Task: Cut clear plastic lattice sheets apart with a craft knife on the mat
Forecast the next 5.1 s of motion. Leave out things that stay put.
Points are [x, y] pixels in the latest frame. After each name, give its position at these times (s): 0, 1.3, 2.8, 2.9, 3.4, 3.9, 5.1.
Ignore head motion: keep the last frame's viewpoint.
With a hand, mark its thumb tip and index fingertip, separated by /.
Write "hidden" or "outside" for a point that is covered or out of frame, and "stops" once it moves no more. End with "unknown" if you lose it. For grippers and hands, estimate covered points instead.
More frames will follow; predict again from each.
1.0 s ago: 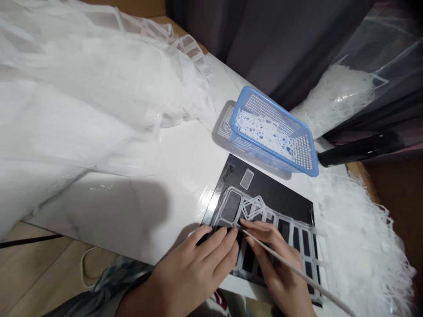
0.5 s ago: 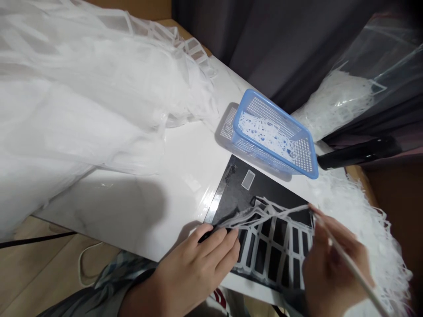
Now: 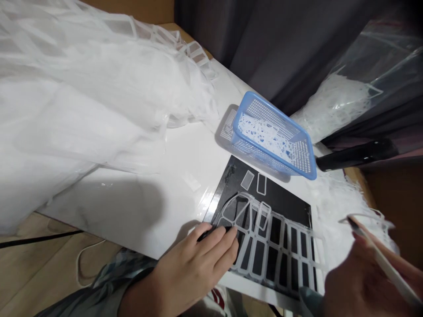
long thin metal craft knife: [387, 267] [239, 302] [301, 276] [294, 280] [316, 274] [301, 275] [386, 272]
left hand: [225, 256]/[237, 242] [217, 298]/[216, 286] [229, 259]/[238, 247] stops
right hand: [344, 238]/[359, 223] [232, 288]/[222, 271] [259, 245]/[251, 240] [257, 246]/[249, 240] [286, 233]/[281, 220] [256, 246]/[249, 238] [335, 239]/[334, 234]

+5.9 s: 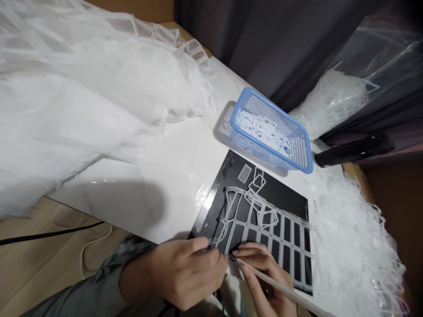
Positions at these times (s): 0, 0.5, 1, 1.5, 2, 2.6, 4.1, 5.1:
long thin metal craft knife: [283, 288] [248, 291] [249, 287] [266, 287] [288, 275] [325, 279] [360, 278] [298, 256]
left hand: [220, 280]/[223, 269] [219, 281]/[218, 271] [221, 276]/[219, 267] [218, 275]/[227, 259] [219, 269]/[228, 254] [225, 267]/[236, 265] [228, 259]/[235, 259] [234, 250]/[241, 238]
right hand: [246, 264]/[239, 268] [239, 269]/[233, 255] [238, 265]/[230, 253] [240, 265]/[233, 255] [264, 248]/[259, 237] [280, 248]/[274, 247] [329, 234]/[329, 223] [259, 235]/[253, 231]

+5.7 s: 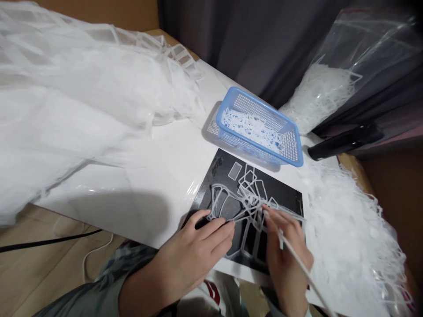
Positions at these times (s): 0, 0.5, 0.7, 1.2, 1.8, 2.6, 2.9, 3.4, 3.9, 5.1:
long thin metal craft knife: [299, 262] [371, 264] [369, 265] [305, 286] [259, 296] [348, 272] [310, 260] [311, 262] [308, 263] [306, 262]
left hand: [220, 251]/[233, 236] [220, 250]/[232, 235] [222, 248]/[232, 237] [227, 263]/[239, 259] [227, 259]/[236, 258] [223, 261]/[238, 259] [242, 277]/[251, 239] [240, 276]/[248, 238] [247, 282]/[251, 239] [247, 232]/[244, 240]
right hand: [269, 223]/[264, 211] [347, 227]/[360, 222] [334, 230]/[340, 223] [261, 261]/[255, 268] [250, 277]/[240, 257] [304, 229]/[302, 221] [268, 237]/[261, 235] [267, 238]/[257, 228] [266, 239]/[258, 234] [265, 240]/[258, 241]

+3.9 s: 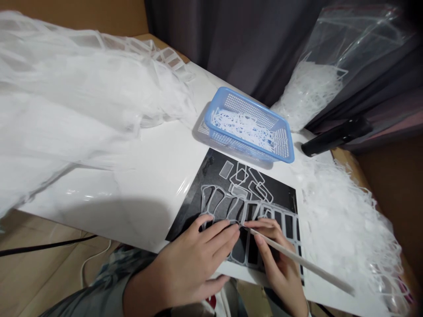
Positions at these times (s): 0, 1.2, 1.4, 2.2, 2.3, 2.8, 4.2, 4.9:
long thin metal craft knife: [297, 258] [295, 258] [297, 263] [298, 272] [299, 272] [298, 261] [284, 268] [276, 269]
left hand: [237, 281]/[242, 237] [237, 230]/[235, 238] [240, 233]/[238, 241] [234, 228]/[236, 238] [232, 228]/[235, 238] [230, 223]/[230, 230] [222, 238]/[233, 232] [222, 236]/[232, 232]
right hand: [257, 237]/[248, 232] [256, 238]/[248, 239] [256, 237]/[247, 235] [256, 232]/[247, 228] [258, 232]/[248, 225] [256, 238]/[250, 241] [248, 237]/[240, 231] [250, 232]/[240, 227]

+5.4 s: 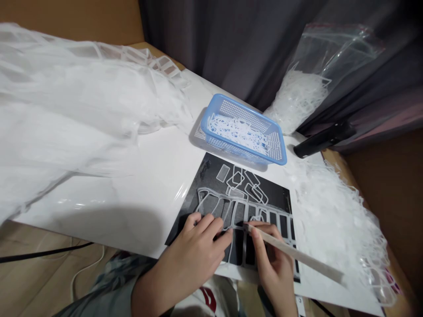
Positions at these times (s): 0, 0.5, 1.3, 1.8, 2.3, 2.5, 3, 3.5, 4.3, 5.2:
long thin metal craft knife: [293, 253] [279, 251] [277, 260] [282, 245] [282, 243] [281, 247] [285, 253] [275, 272] [287, 253] [282, 255]
right hand: [253, 233]/[246, 230] [245, 234]/[239, 238] [246, 238]/[238, 237] [249, 236]/[242, 237] [249, 236]/[243, 237] [247, 238]/[242, 237] [252, 238]/[242, 232] [248, 238]/[238, 235] [250, 237]/[243, 235] [248, 239]/[239, 236]

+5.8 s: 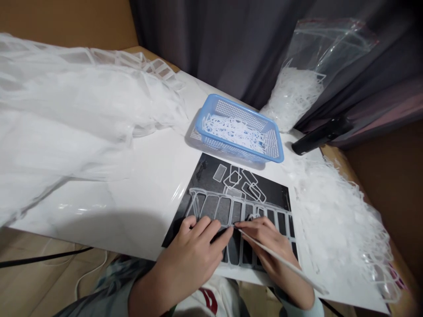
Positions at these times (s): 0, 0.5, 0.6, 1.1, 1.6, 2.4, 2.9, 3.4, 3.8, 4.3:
long thin metal craft knife: [280, 259] [328, 251] [364, 251] [304, 249] [290, 253] [335, 259] [331, 261] [296, 290] [288, 288] outside
clear plastic lattice sheet: [241, 227] [243, 226] [245, 226] [243, 228] [244, 226] [246, 226] [247, 228] [250, 233] [252, 235] [250, 232]
left hand: [221, 243]/[232, 229] [221, 241]/[232, 231] [221, 241]/[231, 232] [227, 252]/[233, 244] [247, 265]/[247, 237] [244, 260]/[248, 240] [242, 263]/[246, 243] [236, 275]/[242, 268] [235, 277]/[242, 275] [231, 267]/[231, 275]
right hand: [246, 238]/[236, 237] [284, 211]/[279, 205] [318, 207]/[318, 202] [264, 229]/[259, 230] [255, 236]/[249, 235] [300, 218]/[298, 208] [288, 231]/[283, 223] [260, 273]/[252, 275] [256, 276]/[248, 277] [248, 272]/[241, 269]

